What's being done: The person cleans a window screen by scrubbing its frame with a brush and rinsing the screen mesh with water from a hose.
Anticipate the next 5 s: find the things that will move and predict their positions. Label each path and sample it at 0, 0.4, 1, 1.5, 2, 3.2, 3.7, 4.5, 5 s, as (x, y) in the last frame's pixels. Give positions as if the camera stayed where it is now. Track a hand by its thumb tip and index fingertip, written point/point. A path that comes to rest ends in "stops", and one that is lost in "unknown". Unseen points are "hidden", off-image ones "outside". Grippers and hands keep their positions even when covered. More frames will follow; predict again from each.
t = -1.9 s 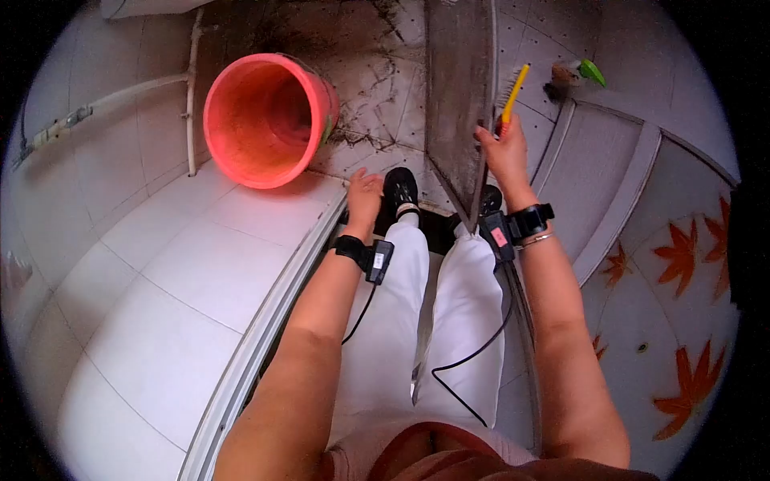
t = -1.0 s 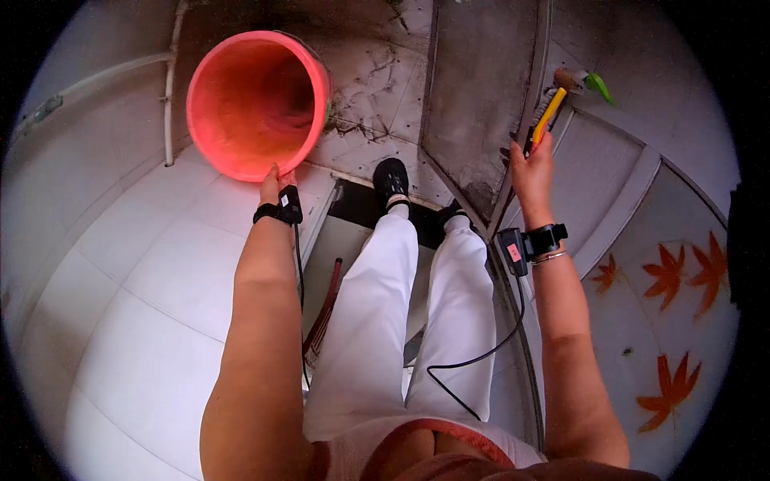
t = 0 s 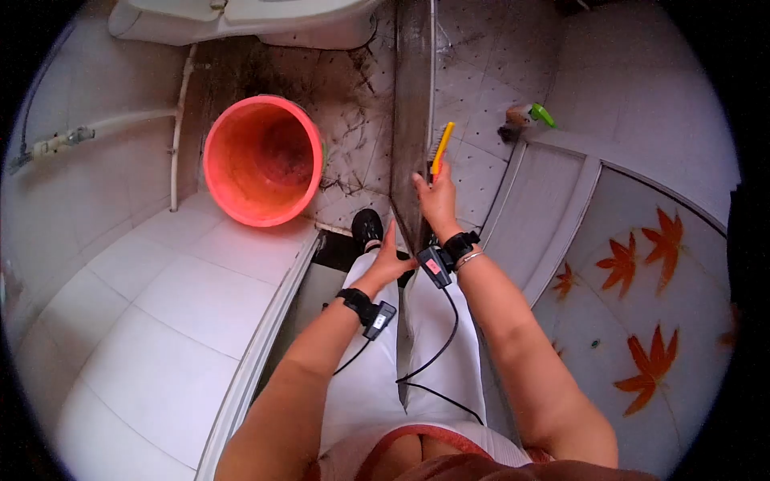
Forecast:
framed mesh window screen: (413, 120) (415, 106) (473, 78) (471, 20) outside hidden hidden hidden hidden
yellow scrub brush: (442, 149) (449, 112) (505, 152) (472, 144) (476, 126) (630, 220) hidden hidden hidden
left hand: (416, 263)/(391, 217) (421, 256)/(414, 220) (414, 215)/(397, 167) (523, 19)/outside (434, 72)/(416, 37) unknown
right hand: (420, 176)/(438, 164) (426, 143)/(436, 130) (461, 174)/(468, 162) (462, 165)/(478, 141) (450, 148)/(465, 124) (555, 251)/(572, 201) unknown

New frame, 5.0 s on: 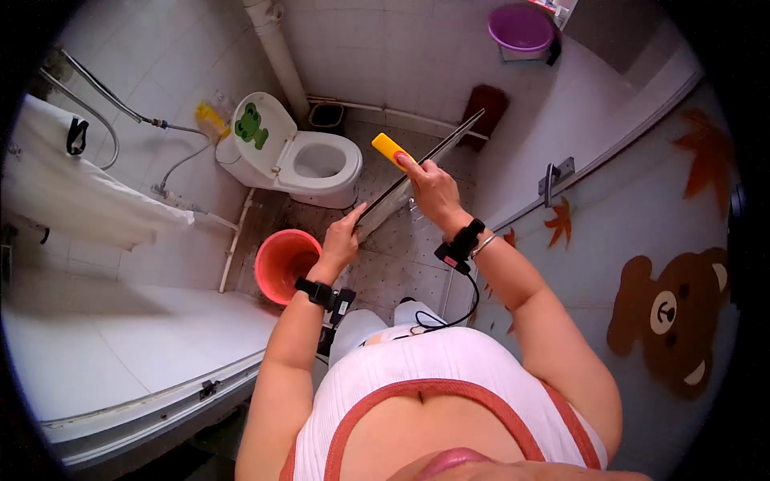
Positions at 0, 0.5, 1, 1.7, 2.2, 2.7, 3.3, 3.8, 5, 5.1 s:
framed mesh window screen: (407, 186) (403, 178) (399, 171) (405, 172) (402, 170) (399, 174) (401, 173) (395, 174) (393, 165) (384, 174)
yellow scrub brush: (393, 153) (419, 134) (445, 103) (442, 104) (445, 104) (426, 119) (435, 112) (418, 125) (357, 169) (352, 173)
right hand: (414, 175)/(401, 156) (440, 156)/(424, 139) (461, 121)/(451, 107) (456, 123)/(447, 111) (459, 121)/(449, 109) (443, 138)/(431, 119) (447, 131)/(439, 120) (430, 144)/(419, 129) (378, 192)/(361, 174) (374, 198)/(359, 180)

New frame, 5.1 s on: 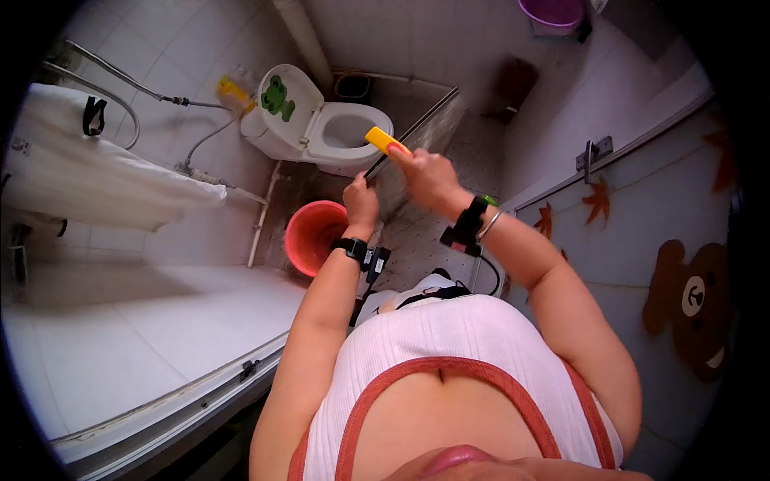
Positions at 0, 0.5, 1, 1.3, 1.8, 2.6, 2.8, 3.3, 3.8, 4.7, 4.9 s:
yellow scrub brush: (386, 143) (363, 163) (371, 150) (429, 94) (460, 72) (419, 107) (376, 148) (441, 89) (378, 152) (461, 61) (425, 89)
right hand: (410, 169)/(394, 150) (388, 186)/(369, 166) (395, 172)/(377, 154) (441, 113)/(434, 102) (467, 87)/(463, 81) (437, 130)/(427, 113) (394, 172)/(383, 155) (448, 110)/(444, 100) (398, 176)/(385, 157) (469, 76)/(463, 66) (443, 107)/(431, 94)

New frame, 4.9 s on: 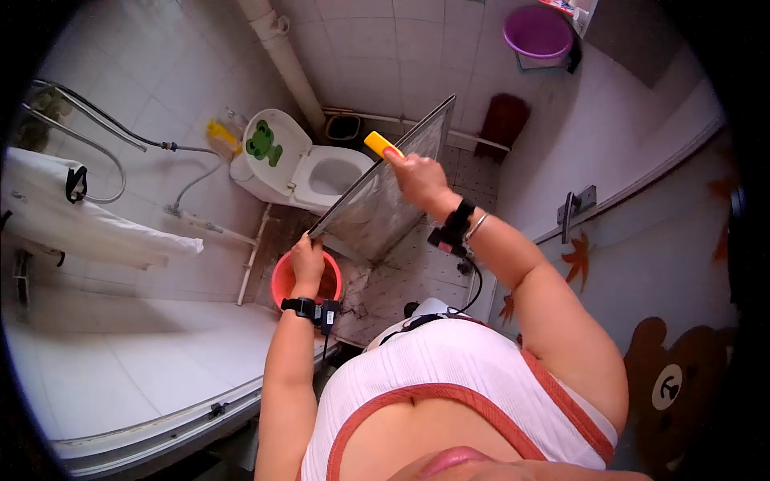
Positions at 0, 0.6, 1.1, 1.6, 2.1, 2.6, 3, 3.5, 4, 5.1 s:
framed mesh window screen: (383, 198) (371, 207) (386, 191) (383, 186) (385, 180) (384, 183) (382, 193) stops
yellow scrub brush: (384, 148) (366, 164) (313, 202) (299, 222) (312, 209) (343, 179) (411, 122) (433, 104) (451, 94) (442, 94)
right hand: (402, 166)/(390, 153) (387, 181)/(374, 168) (337, 219)/(319, 205) (323, 238)/(307, 225) (338, 223)/(321, 208) (364, 196)/(355, 186) (425, 138)/(421, 129) (437, 117)/(437, 114) (454, 104)/(453, 100) (448, 105)/(444, 98)

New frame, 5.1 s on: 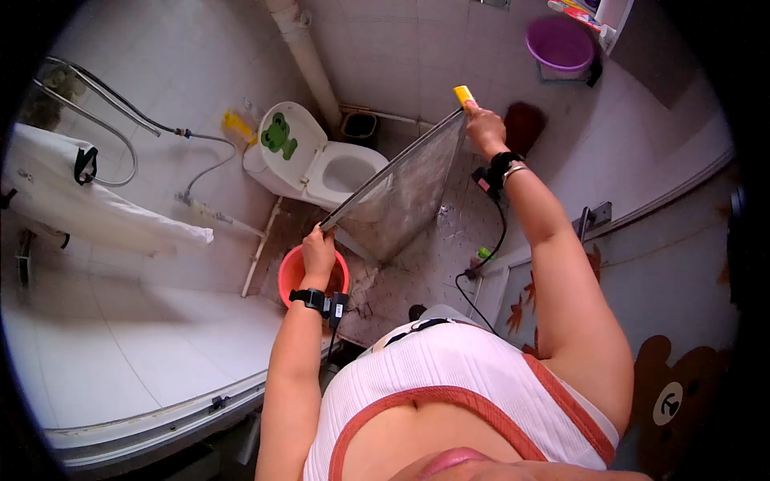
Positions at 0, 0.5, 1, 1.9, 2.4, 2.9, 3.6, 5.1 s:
yellow scrub brush: (466, 100) (379, 165) (354, 181) (342, 200) (319, 223) (323, 216) (382, 157) (403, 146)
right hand: (471, 111)/(468, 104) (399, 187)/(385, 167) (377, 202)/(360, 185) (367, 220)/(347, 204) (345, 240)/(326, 225) (345, 232)/(333, 220) (400, 177)/(385, 162) (419, 166)/(409, 151)

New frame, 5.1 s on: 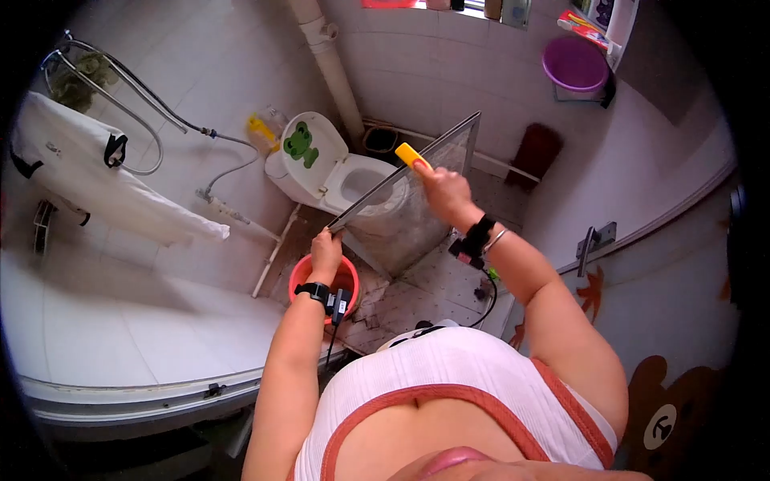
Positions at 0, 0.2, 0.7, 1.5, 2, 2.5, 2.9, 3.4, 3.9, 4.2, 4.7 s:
yellow scrub brush: (414, 160) (466, 124) (432, 158) (491, 160) (512, 135) (519, 144) (553, 50) (598, 42) (585, 32) (563, 11) (516, 84)
left hand: (340, 231)/(335, 230) (343, 230)/(338, 230) (341, 229)/(335, 230) (349, 211)/(345, 206) (349, 209)/(342, 213) (349, 208)/(342, 211) (348, 207)/(341, 209) (348, 208)/(340, 211) (348, 209)/(341, 211) (347, 210)/(340, 211) (350, 203)/(343, 206)
right hand: (429, 180)/(420, 166) (469, 138)/(469, 133) (441, 168)/(432, 166) (494, 163)/(487, 166) (510, 140)/(507, 144) (518, 142)/(513, 147) (566, 63)/(556, 62) (597, 34)/(595, 41) (592, 33)/(579, 39) (579, 34)/(565, 33) (538, 96)/(527, 99)

